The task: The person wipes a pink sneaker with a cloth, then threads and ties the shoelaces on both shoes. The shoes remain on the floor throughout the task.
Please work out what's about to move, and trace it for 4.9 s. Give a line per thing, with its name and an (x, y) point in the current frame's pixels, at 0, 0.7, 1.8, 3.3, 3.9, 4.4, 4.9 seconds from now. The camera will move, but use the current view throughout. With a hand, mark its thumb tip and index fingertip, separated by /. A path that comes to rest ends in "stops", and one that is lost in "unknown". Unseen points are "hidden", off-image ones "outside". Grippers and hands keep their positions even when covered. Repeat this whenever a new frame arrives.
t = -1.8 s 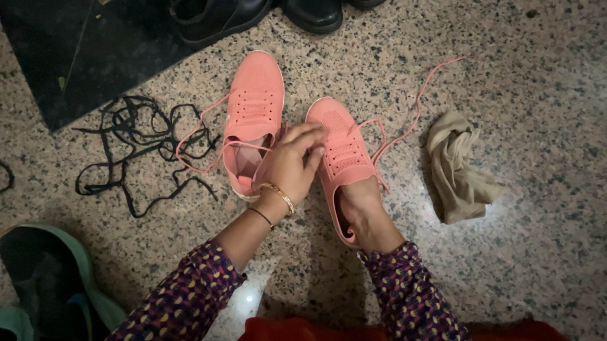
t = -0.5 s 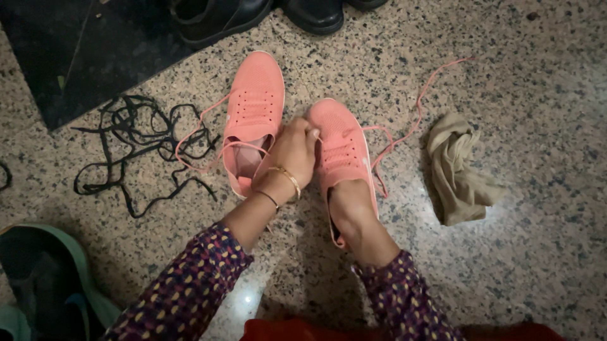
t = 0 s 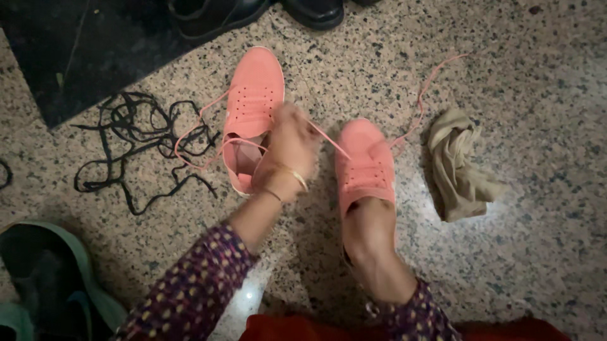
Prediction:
pink sneaker: (365, 180) (342, 134) (329, 159) (504, 202) (504, 202) (355, 152) (355, 140)
pink shoelace: (375, 150) (371, 126) (343, 130) (468, 49) (417, 93) (404, 64) outside
left hand: (296, 108)/(299, 114) (319, 68)/(319, 75) (312, 177)/(323, 156) outside (399, 61)/(383, 38) (328, 158)/(334, 137) (335, 142)/(337, 129)
right hand: (363, 189)/(359, 175) (301, 180)/(308, 152) (349, 135)/(350, 126) outside (419, 57)/(408, 53) outside/(444, 2) outside

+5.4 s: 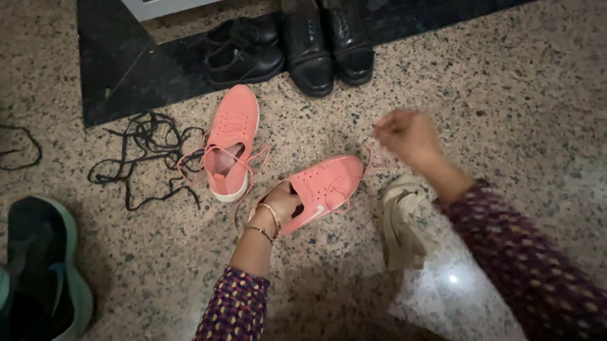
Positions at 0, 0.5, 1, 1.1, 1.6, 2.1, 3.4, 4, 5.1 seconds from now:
pink sneaker: (316, 192) (314, 188) (322, 189) (329, 194) (357, 206) (373, 232) (373, 232) (373, 232) (334, 198)
pink shoelace: (370, 161) (366, 157) (416, 95) (420, 101) (440, 104) (428, 101) (395, 116) (412, 114) (389, 119)
left hand: (300, 199)/(303, 193) (299, 198)/(297, 192) (311, 187)/(321, 162) (318, 186)/(338, 160) (326, 181)/(345, 152) (327, 173)/(297, 157) (438, 43)/(440, 1) (387, 109)/(376, 79) (336, 220)/(333, 205)
right hand: (379, 130)/(382, 126) (382, 132)/(379, 131) outside outside (535, 8)/(547, 3) (491, 13)/(518, 5) (423, 77)/(407, 61) (460, 33)/(432, 32) (439, 67)/(435, 44)

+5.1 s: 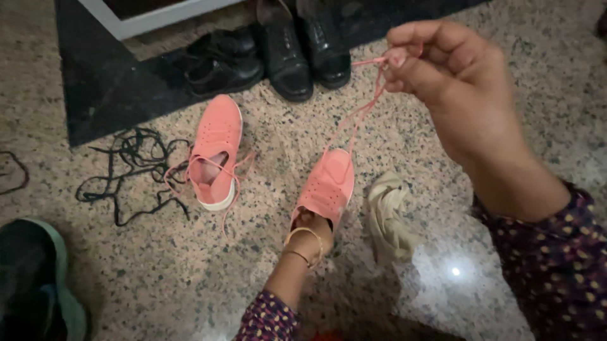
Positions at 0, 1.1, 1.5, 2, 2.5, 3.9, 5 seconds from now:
pink sneaker: (324, 197) (334, 199) (334, 204) stops
pink shoelace: (358, 114) (358, 139) (359, 140) (360, 144) stops
left hand: (329, 219)/(325, 205) (333, 197)/(335, 190) (330, 197)/(332, 191) (331, 201)/(334, 198) stops
right hand: (399, 59)/(394, 37) (403, 143)/(400, 139) (374, 187)/(368, 176) (360, 206)/(359, 198) (357, 209)/(358, 201) (359, 210)/(359, 201) (352, 212)/(355, 204)

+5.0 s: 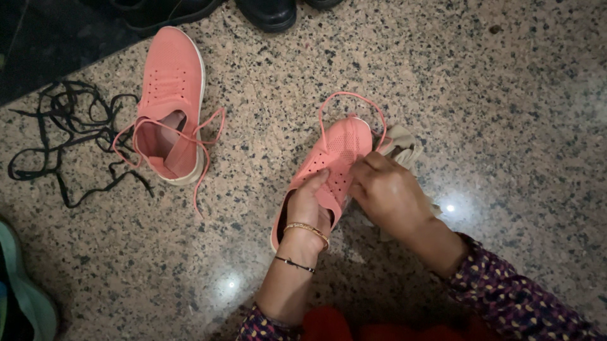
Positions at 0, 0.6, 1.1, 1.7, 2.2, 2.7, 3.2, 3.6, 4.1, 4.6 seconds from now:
pink shoelace: (360, 98) (360, 98) (361, 98) (361, 103) (361, 105) (360, 105) (364, 106) (356, 103) (344, 108) (346, 109)
left hand: (324, 171)/(329, 164) (324, 171)/(329, 165) (326, 173)/(333, 164) (332, 174)/(340, 164) (326, 176)/(329, 164) (323, 182)/(326, 172) (330, 197)/(332, 185) (333, 202)/(336, 190) (313, 178)/(314, 161) (327, 178)/(334, 173)
right hand: (354, 185)/(357, 175) (354, 182)/(356, 174) (350, 180)/(352, 167) (352, 182)/(355, 160) (354, 186)/(359, 170) (349, 185)/(350, 168) (351, 184)/(351, 173) (346, 195)/(352, 164) (339, 199)/(343, 171) (346, 195)/(347, 173)

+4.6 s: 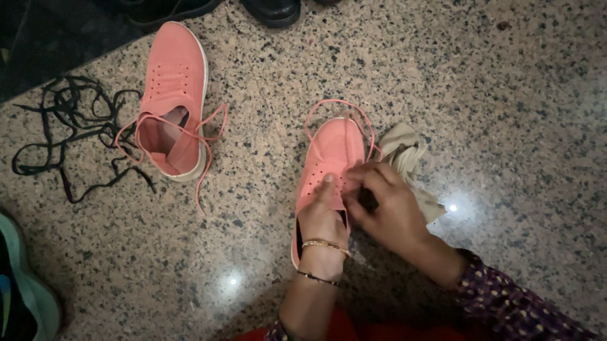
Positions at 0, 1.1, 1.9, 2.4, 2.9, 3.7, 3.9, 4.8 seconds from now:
pink sneaker: (327, 176) (335, 184) (339, 169) (346, 169) (348, 171) (346, 165) stops
pink shoelace: (349, 108) (360, 113) (369, 101) (369, 101) (380, 103) (385, 118) (393, 134) (374, 54)
left hand: (329, 178)/(336, 173) (345, 183)/(350, 170) (320, 170)/(323, 152) (346, 204)/(332, 191) (343, 186)/(350, 187) (363, 215)/(356, 187) (372, 219)/(364, 190) (366, 212)/(360, 191)
right hand: (348, 196)/(350, 173) (359, 182)/(351, 162) (356, 239)/(360, 209) (342, 234)/(359, 183) (345, 235)/(353, 180) (408, 173)/(420, 145) (481, 132)/(478, 109) (433, 43)/(440, 20)

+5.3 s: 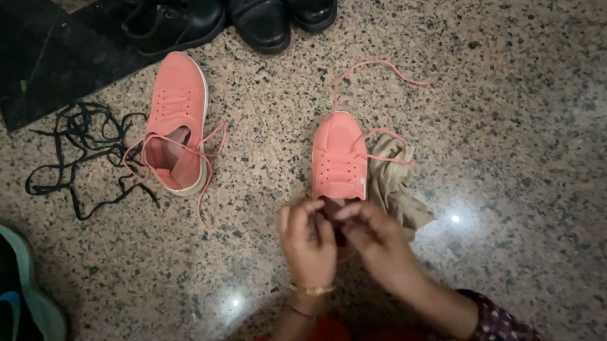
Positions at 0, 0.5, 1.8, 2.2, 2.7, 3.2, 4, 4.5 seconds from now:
pink sneaker: (339, 176) (341, 174) (329, 175) (330, 174) (337, 184) (315, 168) (318, 165) (318, 155)
pink shoelace: (341, 90) (341, 90) (341, 90) (324, 123) (352, 187) (365, 177) (352, 161) (297, 83)
left hand: (323, 217)/(322, 203) (336, 202)/(333, 189) (331, 203)/(291, 174) (335, 201)/(303, 172) (327, 197)/(300, 171) (302, 174)/(279, 161) (307, 175)/(282, 156) (310, 186)/(294, 162)
right hand: (348, 229)/(341, 216) (354, 217)/(346, 203) (354, 213)/(343, 204) (349, 199)/(348, 189) (416, 234)/(404, 223) (439, 176)/(430, 165) (383, 212)/(372, 189) (326, 200)/(325, 187)

